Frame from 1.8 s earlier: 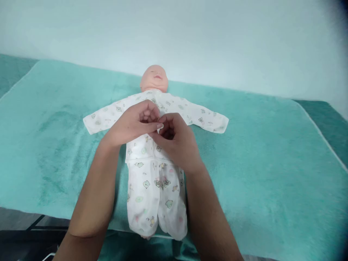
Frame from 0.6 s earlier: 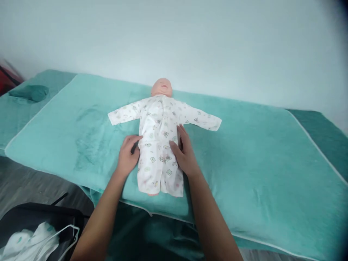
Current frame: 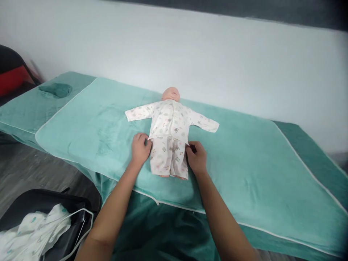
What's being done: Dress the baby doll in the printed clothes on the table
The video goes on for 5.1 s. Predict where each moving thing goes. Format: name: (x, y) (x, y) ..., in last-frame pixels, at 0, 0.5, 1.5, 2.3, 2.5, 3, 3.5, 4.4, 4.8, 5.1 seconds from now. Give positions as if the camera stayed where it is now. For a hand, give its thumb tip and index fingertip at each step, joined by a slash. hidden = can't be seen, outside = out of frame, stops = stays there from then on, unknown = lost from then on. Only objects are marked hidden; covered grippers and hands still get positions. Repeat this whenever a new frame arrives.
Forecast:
left hand: (148, 141)/(150, 142) (132, 121)/(128, 112) (131, 114)/(132, 108) (129, 111)/(127, 108) (126, 112)/(128, 107) (124, 112)/(123, 105) (122, 113)/(123, 107) (148, 142)/(152, 134) (149, 140)/(149, 141) (148, 140)/(148, 140)
right hand: (187, 147)/(187, 146) (211, 130)/(218, 128) (204, 125)/(206, 119) (214, 127)/(216, 124) (215, 126)/(217, 123) (219, 124)/(220, 121) (218, 128)/(220, 121) (184, 145)/(184, 141) (188, 144)/(188, 145) (189, 154)/(192, 147)

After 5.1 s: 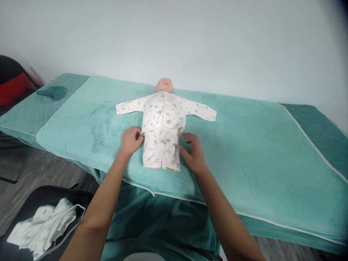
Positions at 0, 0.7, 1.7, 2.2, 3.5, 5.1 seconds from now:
left hand: (141, 135)/(140, 135) (140, 133)/(139, 135) (140, 132)/(139, 134) (139, 132)/(139, 134) (154, 122)/(151, 113) (48, 239)/(48, 225)
right hand: (180, 146)/(182, 138) (155, 165)/(157, 166) (157, 167)/(157, 166) (168, 168)/(172, 168) (177, 119)/(177, 121) (178, 129)/(178, 134)

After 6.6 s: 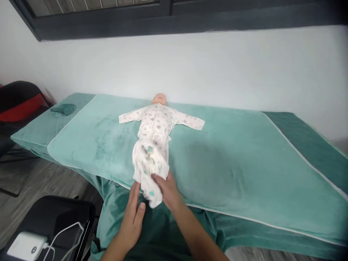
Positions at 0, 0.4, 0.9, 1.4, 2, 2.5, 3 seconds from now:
white garment with teal print: (150, 170) (193, 135) (214, 151) stops
left hand: (142, 202)/(138, 183) (141, 180)/(143, 171) (154, 108)/(158, 104) (157, 108)/(160, 104) (156, 109)/(160, 104) (156, 109)/(161, 104) (157, 109)/(161, 106)
right hand: (151, 174)/(153, 164) (189, 140)/(194, 134) (169, 112)/(169, 106) (163, 105)/(160, 103) (163, 107)/(163, 107) (163, 105)/(163, 106) (165, 104)/(165, 104)

